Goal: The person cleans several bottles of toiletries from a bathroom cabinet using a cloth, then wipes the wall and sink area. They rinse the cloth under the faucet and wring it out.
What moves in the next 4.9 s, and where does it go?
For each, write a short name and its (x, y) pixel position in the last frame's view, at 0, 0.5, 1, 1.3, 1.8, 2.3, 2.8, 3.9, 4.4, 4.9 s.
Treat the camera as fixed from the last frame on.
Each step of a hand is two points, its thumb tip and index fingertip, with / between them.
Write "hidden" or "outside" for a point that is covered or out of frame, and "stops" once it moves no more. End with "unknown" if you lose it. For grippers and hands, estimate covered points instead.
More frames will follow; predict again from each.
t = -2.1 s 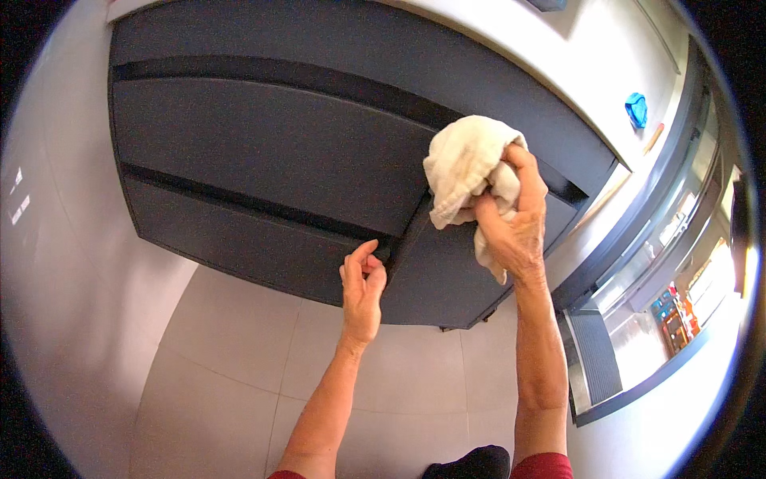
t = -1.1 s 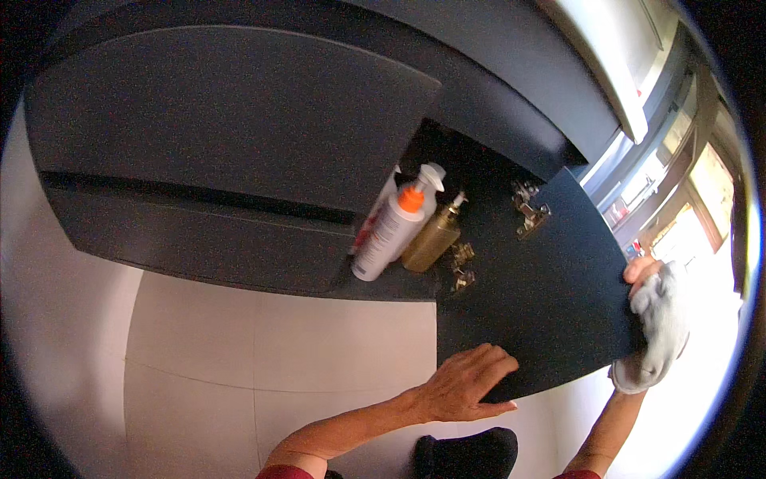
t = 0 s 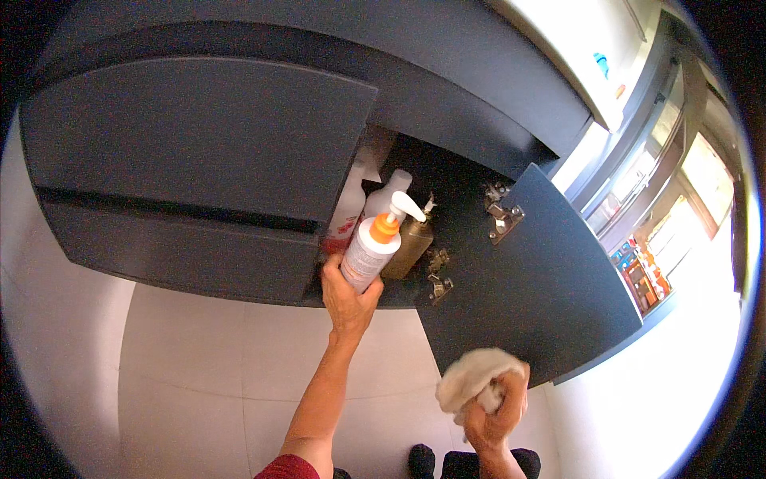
cream cleaning cloth: (476, 380) (422, 304) (402, 313) (432, 317) (406, 326) (387, 337) (343, 351) (333, 344) (323, 379) (334, 373)
white pump bottle with orange collar: (371, 249) (382, 285) (367, 294) (374, 336) (365, 320) (349, 357) (277, 320) (295, 307) (281, 317) (279, 329)
left hand: (375, 276)/(343, 254) (402, 329)/(378, 282) (380, 339)/(365, 293) (378, 384)/(380, 338) (397, 349)/(372, 307) (372, 381)/(373, 327) (306, 349)/(297, 296) (302, 317)/(281, 282) (249, 309)/(246, 268) (275, 324)/(273, 295)
right hand: (471, 386)/(491, 373) (434, 246)/(413, 241) (394, 311)/(419, 271) (426, 295)/(402, 266) (397, 320)/(388, 283) (375, 317)/(367, 295) (339, 364)/(337, 339) (334, 363)/(354, 330) (337, 340)/(333, 315) (338, 325)/(326, 316)

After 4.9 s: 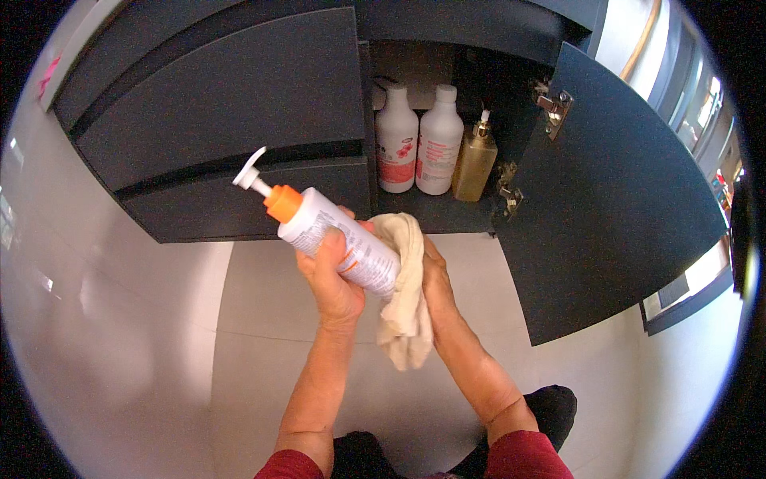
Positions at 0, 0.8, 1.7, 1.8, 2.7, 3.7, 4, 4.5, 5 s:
cream cleaning cloth: (406, 293) (443, 276) (441, 277) (440, 271) (390, 308) (399, 320) (415, 305) (406, 298) (462, 271)
white pump bottle with orange collar: (336, 239) (413, 280) (415, 326) (410, 320) (357, 250) (340, 281) (340, 286) (336, 295) (339, 302)
left hand: (327, 230)/(335, 212) (421, 278)/(413, 242) (418, 301)/(450, 283) (426, 292)/(443, 270) (364, 260)/(336, 217) (362, 285)/(334, 271) (361, 290)/(338, 277) (355, 301)/(330, 287) (395, 285)/(382, 271)
right hand: (409, 243)/(398, 236) (439, 222)/(422, 215) (458, 287)/(434, 235) (451, 263)/(436, 227) (403, 259)/(392, 250) (382, 307)/(383, 302) (414, 277)/(407, 278) (401, 277)/(399, 275) (449, 286)/(465, 254)

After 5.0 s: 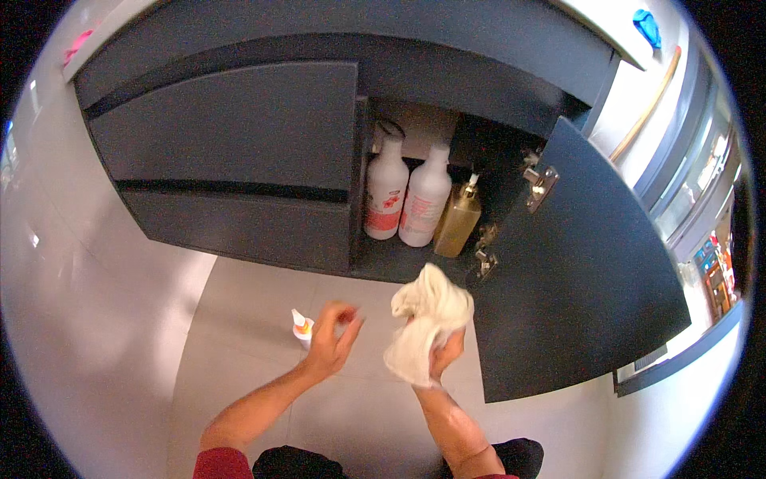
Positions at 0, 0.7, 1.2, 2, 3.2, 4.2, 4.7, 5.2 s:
cream cleaning cloth: (427, 319) (460, 367) (483, 318) (399, 308) (401, 329) (375, 329) (381, 331) (410, 326)
square amber pump bottle: (457, 220) (463, 203) (464, 249) (364, 291) (373, 334) (325, 295) (342, 317) (381, 341)
left hand: (363, 325)/(352, 310) (472, 201)/(461, 184) (473, 263)/(458, 236) (379, 277)/(368, 259) (388, 357)/(379, 317) (350, 315)/(310, 282) (365, 346)/(328, 288) (394, 371)/(379, 313)
right hand: (412, 331)/(432, 303) (445, 395)/(464, 325) (474, 319)/(490, 301) (374, 343)/(417, 276) (403, 300)/(394, 283) (353, 340)/(383, 308) (372, 329)/(376, 305) (401, 317)/(406, 301)

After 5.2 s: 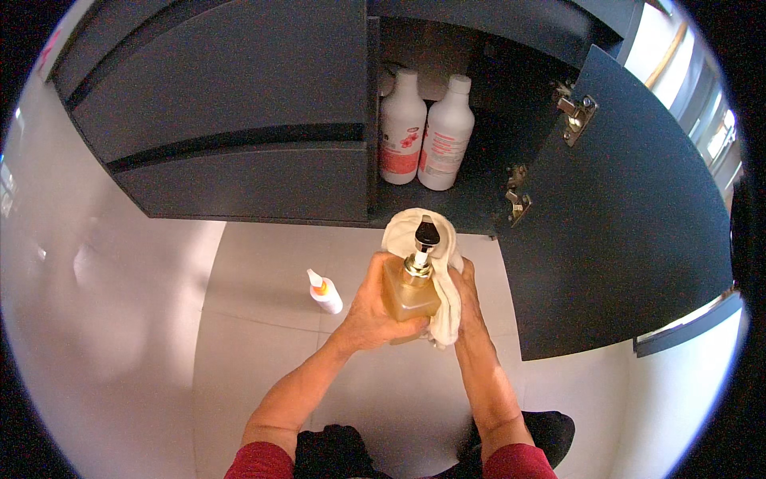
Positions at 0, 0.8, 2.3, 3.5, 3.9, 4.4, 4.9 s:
cream cleaning cloth: (440, 273) (437, 318) (431, 296) (411, 328) (412, 325) (412, 310) (443, 279)
square amber pump bottle: (410, 291) (397, 342) (395, 269) (395, 283) (367, 287) (359, 291) (335, 292)
left hand: (427, 324)/(407, 259) (398, 368)/(424, 301) (415, 293)/(388, 255) (406, 298)/(389, 269) (384, 299)/(365, 280) (380, 303)/(350, 287) (430, 238)/(405, 220)
right hand: (431, 263)/(434, 247) (419, 321)/(408, 282) (427, 293)/(425, 276) (425, 301)/(410, 302) (416, 310)/(411, 304) (419, 301)/(412, 296) (446, 277)/(442, 270)

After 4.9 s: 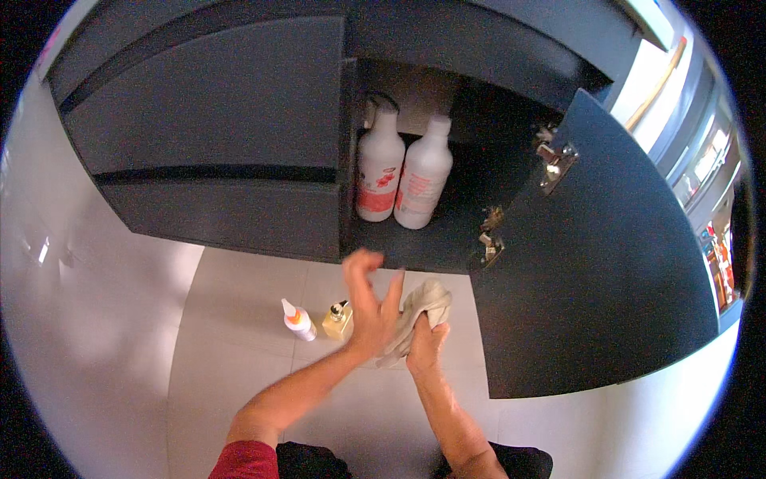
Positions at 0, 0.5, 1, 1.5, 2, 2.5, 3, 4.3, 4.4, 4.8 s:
cream cleaning cloth: (418, 314) (412, 321) (422, 311) (395, 345) (399, 333) (394, 322) (413, 329) (370, 352) (369, 357) (379, 358)
white bottle with pink label: (423, 175) (432, 174) (385, 290) (339, 313) (354, 322) (361, 326) (372, 329) (329, 302) (325, 304) (314, 298)
left hand: (405, 277)/(380, 260) (449, 158)/(425, 139) (395, 264)/(382, 251) (342, 296)/(311, 260) (377, 363)/(351, 303) (392, 360)/(362, 306) (397, 365)/(363, 307) (358, 342)/(326, 286) (352, 343)/(321, 286) (350, 323)/(299, 276)
right hand: (421, 312)/(417, 305) (411, 321)/(413, 310) (405, 316)/(424, 289) (359, 334)/(381, 297) (382, 320)/(393, 288) (375, 340)/(388, 301) (404, 318)/(409, 290) (355, 355)/(367, 324) (358, 345)/(365, 321) (343, 339)/(374, 306)

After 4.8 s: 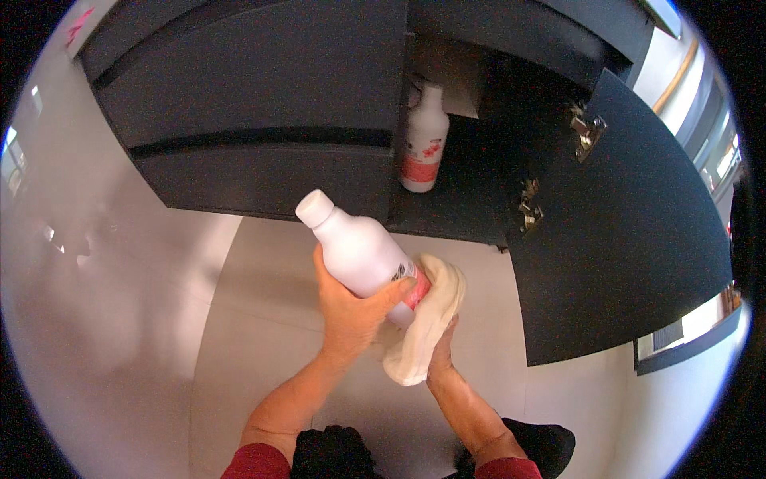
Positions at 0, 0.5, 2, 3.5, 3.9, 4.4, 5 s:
cream cleaning cloth: (427, 317) (428, 297) (416, 310) (428, 332) (460, 195) (479, 189) (485, 173)
white bottle with pink label: (365, 259) (395, 299) (357, 251) (374, 288) (385, 294) (375, 284) (367, 287)
left hand: (405, 280)/(353, 236) (425, 330)/(396, 271) (386, 271)/(356, 239) (396, 313)/(364, 251) (409, 323)/(383, 264) (400, 318)/(370, 257) (393, 326)/(368, 257)
right hand: (394, 299)/(424, 266) (426, 287)/(427, 255) (400, 320)/(436, 279) (415, 288)/(415, 265) (460, 193)/(479, 171) (468, 182)/(480, 168) (456, 151)/(467, 138)

